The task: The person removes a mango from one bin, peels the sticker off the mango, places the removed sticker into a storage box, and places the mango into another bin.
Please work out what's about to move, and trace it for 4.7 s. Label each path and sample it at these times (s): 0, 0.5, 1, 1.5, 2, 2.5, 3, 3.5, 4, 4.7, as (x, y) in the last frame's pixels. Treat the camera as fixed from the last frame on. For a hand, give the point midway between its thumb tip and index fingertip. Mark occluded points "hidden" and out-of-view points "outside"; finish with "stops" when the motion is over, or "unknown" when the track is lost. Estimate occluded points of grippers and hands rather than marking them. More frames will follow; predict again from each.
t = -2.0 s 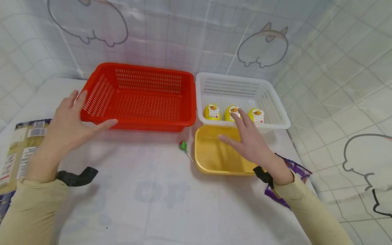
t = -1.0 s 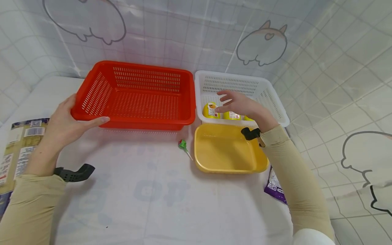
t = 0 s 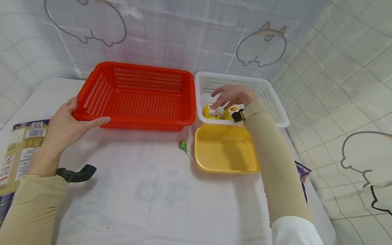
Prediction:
yellow mango: (211, 113) (211, 113) (211, 113) (210, 111) (210, 111) (210, 110) (212, 108) (213, 106) (216, 104) (217, 101)
white fruit sticker: (213, 110) (213, 110) (213, 110) (210, 109) (210, 108) (210, 106) (211, 103) (212, 100) (215, 97) (216, 95)
right hand: (205, 102) (206, 107) (204, 109) (203, 111) (201, 112) (201, 111) (202, 105) (204, 102) (206, 100) (207, 97)

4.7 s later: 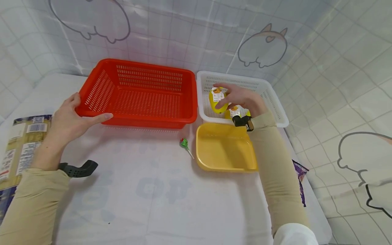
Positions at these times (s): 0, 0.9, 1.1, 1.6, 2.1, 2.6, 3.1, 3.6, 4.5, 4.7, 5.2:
yellow mango: (219, 101) (219, 102) (218, 103) (215, 109) (212, 115) (203, 124) (195, 133) (188, 138) (170, 153) (168, 156) (167, 157)
white fruit sticker: (218, 95) (220, 97) (219, 98) (217, 104) (214, 111) (206, 121) (197, 129) (189, 135) (168, 151) (167, 153) (165, 154)
right hand: (209, 96) (210, 98) (209, 99) (207, 104) (203, 111) (196, 123) (187, 132) (180, 138) (159, 153) (157, 156) (155, 158)

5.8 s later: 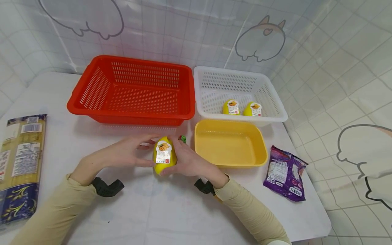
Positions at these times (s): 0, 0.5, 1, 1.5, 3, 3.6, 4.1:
right hand: (154, 154) (154, 153) (161, 151) (161, 147) (161, 148) (160, 147) (163, 144)

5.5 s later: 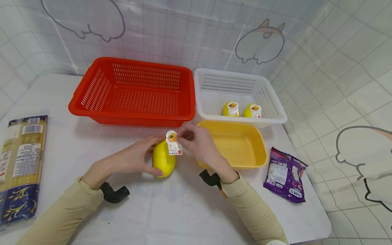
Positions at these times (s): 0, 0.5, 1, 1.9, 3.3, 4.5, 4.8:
white fruit sticker: (174, 143) (175, 141) (178, 140) (194, 134) (207, 141) (206, 145) (207, 145)
right hand: (171, 140) (173, 140) (175, 139) (191, 133) (205, 142) (202, 147) (202, 148)

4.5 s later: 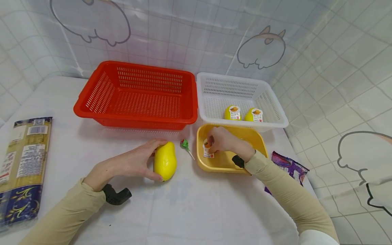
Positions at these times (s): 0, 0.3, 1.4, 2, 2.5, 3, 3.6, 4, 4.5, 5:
right hand: (204, 150) (204, 150) (206, 151) (208, 150) (209, 149) (211, 148) (205, 145) (193, 146) (170, 148) (161, 150)

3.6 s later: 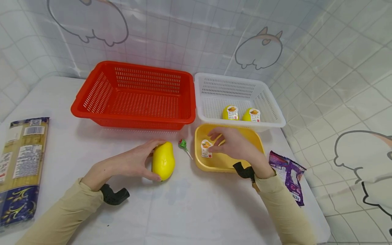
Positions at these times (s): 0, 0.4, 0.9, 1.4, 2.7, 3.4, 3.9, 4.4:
left hand: (159, 162) (158, 161) (158, 161) (158, 162) (145, 143) (111, 109) (79, 96) (74, 100)
right hand: (203, 145) (191, 146) (168, 148) (159, 150) stops

